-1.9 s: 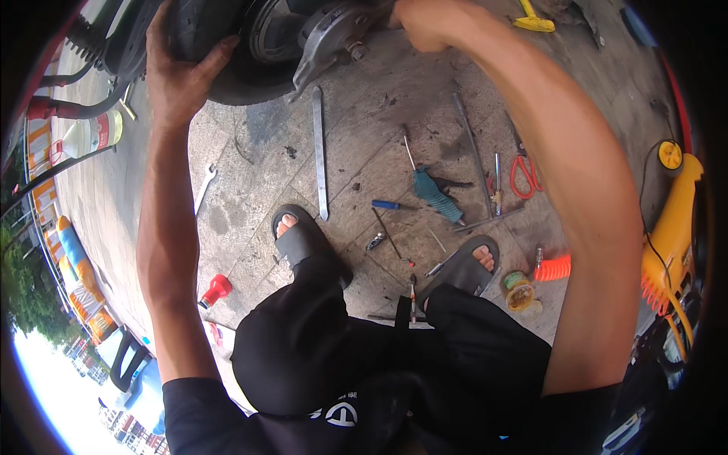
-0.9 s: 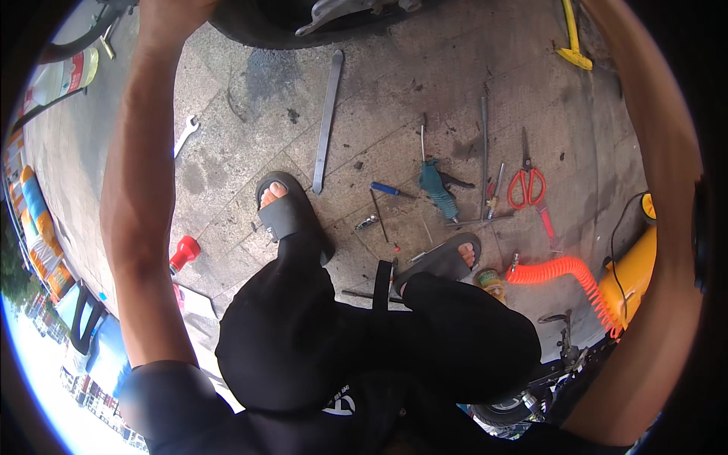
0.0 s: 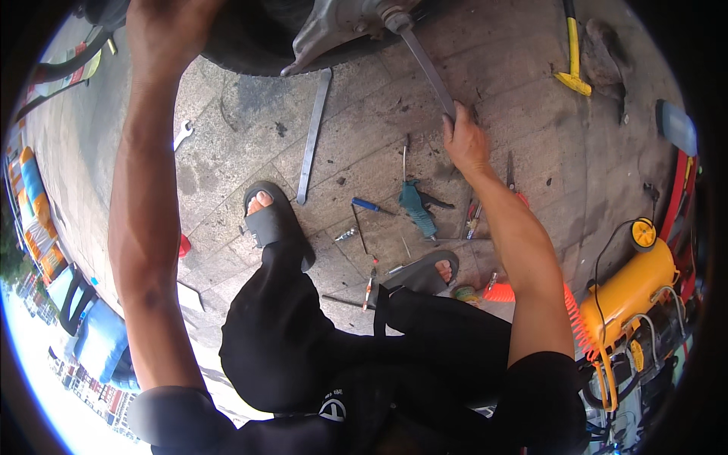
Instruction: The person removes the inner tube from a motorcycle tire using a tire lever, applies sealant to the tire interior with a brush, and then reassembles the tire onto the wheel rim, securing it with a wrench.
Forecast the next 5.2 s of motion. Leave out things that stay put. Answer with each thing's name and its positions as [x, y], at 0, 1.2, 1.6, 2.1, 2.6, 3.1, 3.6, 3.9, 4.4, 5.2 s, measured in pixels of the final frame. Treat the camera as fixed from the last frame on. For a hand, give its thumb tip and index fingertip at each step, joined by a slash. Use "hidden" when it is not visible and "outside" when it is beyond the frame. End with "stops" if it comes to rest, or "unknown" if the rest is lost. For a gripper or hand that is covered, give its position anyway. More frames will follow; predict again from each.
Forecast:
flat steel tire lever: [314, 134] [314, 134] [314, 134] [314, 134] [314, 134] [314, 134] [314, 134] [322, 132] [265, 133] [415, 124]
flat steel tire lever: [430, 73] [415, 85] [411, 74] stops
teal air blow gun: [414, 205] [414, 205] [402, 197] [415, 200] [573, 159] [595, 164] [590, 168] stops
motorcycle wheel with black tire: [313, 25] [324, 22] [332, 20] [336, 6] outside outside outside stops
silver drum brake plate: [353, 19] [353, 19] [353, 19] [353, 19] [353, 19] [353, 19] [353, 19] [353, 19] [353, 19] [375, 20]
right hand: [437, 115]/[450, 99] [401, 125]/[423, 116] [403, 212]/[412, 188] [428, 212]/[426, 199] [578, 185]/[577, 163] [564, 171]/[567, 151] [398, 136]/[397, 118] [389, 160]/[388, 145] [334, 171]/[326, 170] [463, 150]/[466, 148]

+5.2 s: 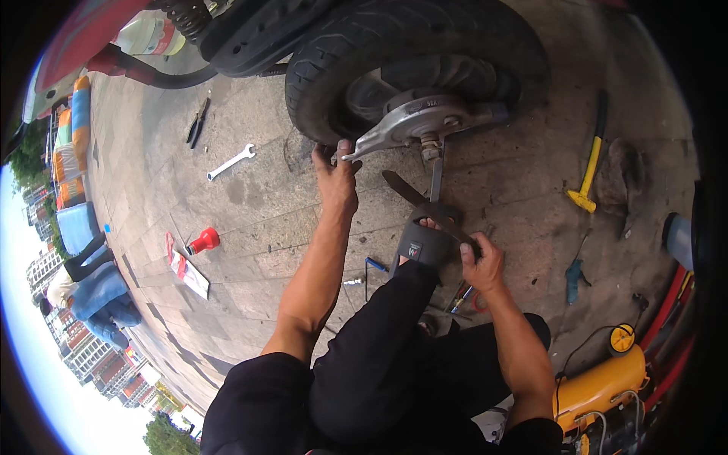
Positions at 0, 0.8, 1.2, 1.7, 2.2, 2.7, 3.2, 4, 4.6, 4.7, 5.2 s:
flat steel tire lever: [432, 213] [384, 151] [374, 135] [370, 124] [364, 136] [384, 167] [362, 206] [378, 195] [342, 217] [344, 209] [339, 210]
motorcycle wheel with black tire: [416, 75] [416, 75] [416, 75] [413, 79] [418, 72] [425, 70] [425, 76] [425, 76] [427, 83] [425, 80] [434, 83]
silver drum brake plate: [425, 121] [427, 117] [443, 116] stops
left hand: [340, 139]/[329, 136] [392, 155]/[359, 144] [286, 129]/[273, 90] [307, 115]/[292, 62] [325, 133]/[294, 68] [342, 117]/[322, 61] [343, 119]/[331, 62] [345, 126]/[333, 65] [330, 146]/[322, 61] [343, 142]/[322, 73] [346, 132]/[334, 88]
right hand: [461, 245]/[466, 242] [408, 199]/[415, 193] [391, 170]/[396, 171] [377, 159]/[377, 168] [370, 155]/[377, 152] [393, 226]/[395, 235] [328, 297]/[310, 298] [379, 249]/[381, 260] [310, 273]/[300, 284] [308, 269]/[297, 279] [298, 265]/[283, 274]

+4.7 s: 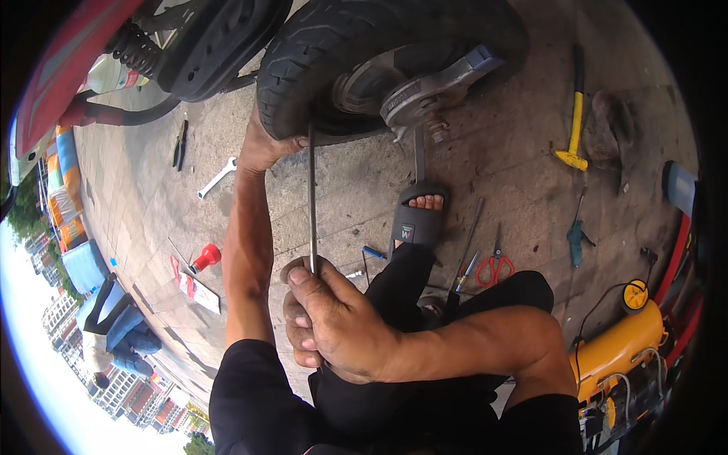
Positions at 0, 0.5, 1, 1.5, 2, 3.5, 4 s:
flat steel tire lever: [313, 210] [305, 213] [327, 180] [347, 158] [368, 139] [412, 101] [401, 124]
motorcycle wheel with black tire: [389, 64] [399, 65] [415, 57] [426, 64] [434, 62] [412, 48] [408, 51]
left hand: [311, 142]/[282, 78] [315, 131]/[297, 90] [332, 132]/[319, 92] [335, 131]/[331, 84] [334, 125]/[330, 84] [321, 91]/[308, 41] [316, 102]/[305, 48]
right hand: [289, 273]/[281, 283] [276, 271]/[264, 282] [309, 246]/[296, 270] [340, 252]/[328, 268] [384, 229]/[362, 247] [495, 120]/[477, 87] [385, 172]/[380, 176]

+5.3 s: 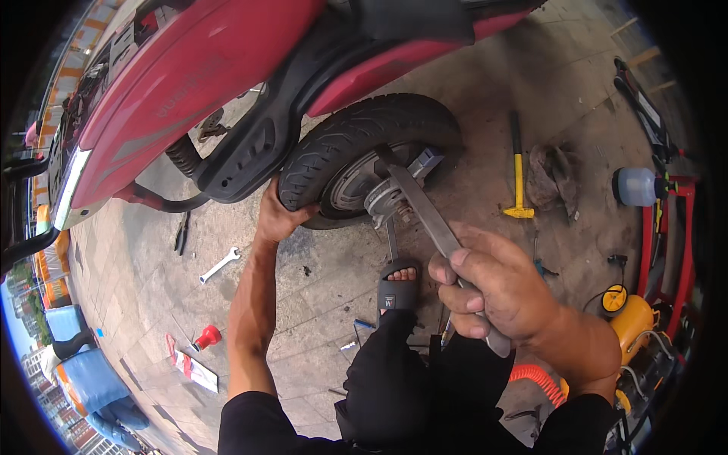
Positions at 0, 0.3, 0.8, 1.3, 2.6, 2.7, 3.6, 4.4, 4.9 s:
flat steel tire lever: [427, 216] [458, 211] [437, 202] [365, 201] [475, 187] [477, 182] [482, 143] [476, 129] [444, 156]
motorcycle wheel with black tire: [370, 162] [382, 161] [379, 169] [384, 168] [370, 174] [366, 175] [367, 168] [374, 165] [372, 174]
left hand: [317, 206]/[300, 171] [355, 163]/[347, 101] [354, 157]/[357, 107] [356, 157]/[354, 105] [339, 176]/[329, 137] [338, 177]/[326, 136] [331, 221]/[283, 157] [380, 123]/[368, 78] [378, 146]/[375, 110]
right hand: [455, 260]/[430, 245] [485, 246]/[459, 218] [485, 245]/[476, 228] [338, 226]/[334, 230] [515, 223]/[498, 193] [522, 213]/[504, 182] [550, 164]/[529, 143] [534, 151]/[523, 130] [497, 180]/[489, 160]

